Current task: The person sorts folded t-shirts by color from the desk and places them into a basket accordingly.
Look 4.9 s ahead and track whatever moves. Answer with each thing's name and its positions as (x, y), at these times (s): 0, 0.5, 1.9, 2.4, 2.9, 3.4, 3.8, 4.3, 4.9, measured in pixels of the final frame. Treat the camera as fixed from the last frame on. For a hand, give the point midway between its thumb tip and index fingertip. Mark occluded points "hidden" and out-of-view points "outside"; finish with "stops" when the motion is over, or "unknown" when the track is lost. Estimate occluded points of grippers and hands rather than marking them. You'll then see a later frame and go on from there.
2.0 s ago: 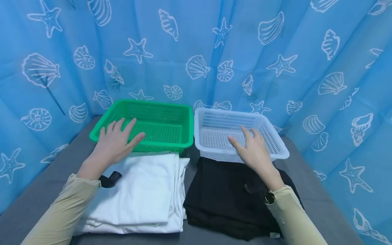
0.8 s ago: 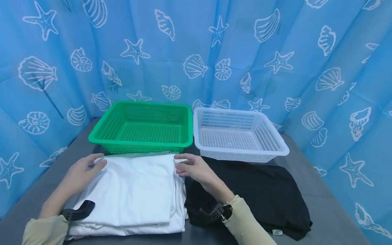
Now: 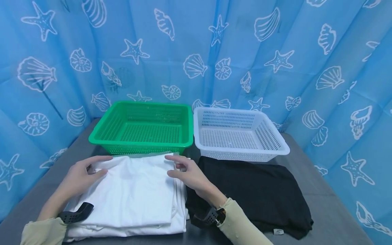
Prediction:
small folded white t-shirt: (130, 190) (129, 190) (138, 174) (148, 152) (151, 126) (150, 121) (150, 129) stops
left hand: (114, 163) (115, 169) (116, 160) (125, 141) (129, 114) (132, 111) (127, 111) (123, 138) (104, 160)
right hand: (170, 165) (168, 167) (175, 163) (184, 143) (186, 116) (182, 114) (184, 114) (194, 125) (180, 160)

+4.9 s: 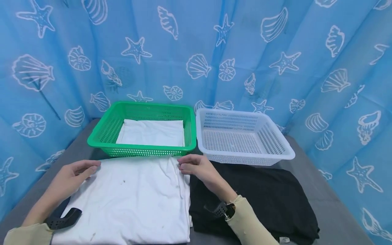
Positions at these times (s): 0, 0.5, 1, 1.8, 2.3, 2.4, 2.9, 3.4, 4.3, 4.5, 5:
left hand: (104, 164) (110, 168) (113, 170) (109, 168) (107, 166) (108, 166) (108, 170) (102, 170) (112, 168) (113, 176) (103, 161)
right hand: (183, 164) (179, 164) (177, 165) (169, 170) (169, 170) (173, 169) (178, 169) (178, 165) (167, 174) (166, 178) (170, 172)

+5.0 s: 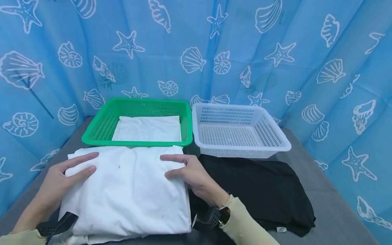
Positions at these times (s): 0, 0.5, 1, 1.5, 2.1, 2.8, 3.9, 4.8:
folded white t-shirt with dark specks: (126, 189) (135, 178) (138, 176) (140, 154) (138, 118) (136, 111) (144, 125) (144, 125)
left hand: (98, 160) (101, 160) (103, 159) (106, 138) (112, 98) (113, 91) (137, 154) (106, 166)
right hand: (167, 168) (176, 156) (179, 155) (184, 138) (178, 107) (174, 105) (179, 154) (180, 173)

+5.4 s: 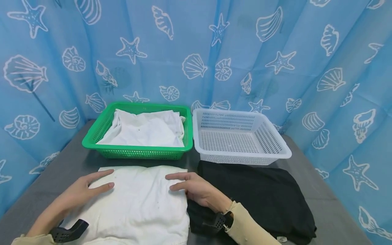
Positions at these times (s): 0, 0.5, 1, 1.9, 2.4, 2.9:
folded off-white t-shirt: (135, 205) (134, 201) (134, 205) (127, 209) (131, 210) (117, 207)
left hand: (117, 176) (121, 175) (124, 181) (124, 172) (125, 172) (118, 164)
right hand: (171, 183) (172, 185) (173, 185) (172, 183) (176, 178) (179, 172)

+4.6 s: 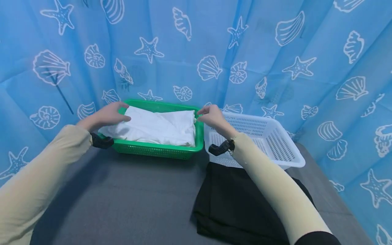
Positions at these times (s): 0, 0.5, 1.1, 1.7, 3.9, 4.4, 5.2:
left hand: (135, 112) (186, 157) (217, 182) (223, 178) (229, 186) (234, 190) (236, 192)
right hand: (201, 118) (253, 164) (301, 195) (307, 193) unknown

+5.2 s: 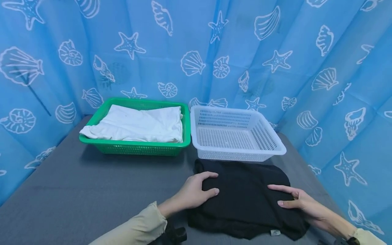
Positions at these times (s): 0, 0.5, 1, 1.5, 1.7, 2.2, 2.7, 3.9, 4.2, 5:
folded black t-shirt: (246, 193) (245, 192) (245, 194) (247, 189) (249, 186) (246, 184) (236, 194) (234, 197) (238, 191) (244, 160)
left hand: (223, 183) (224, 182) (223, 177) (224, 171) (226, 169) (225, 168) (207, 179) (206, 183) (207, 180) (209, 151)
right hand: (278, 192) (274, 193) (276, 192) (280, 188) (285, 183) (283, 185) (271, 178) (267, 184) (275, 178) (291, 148)

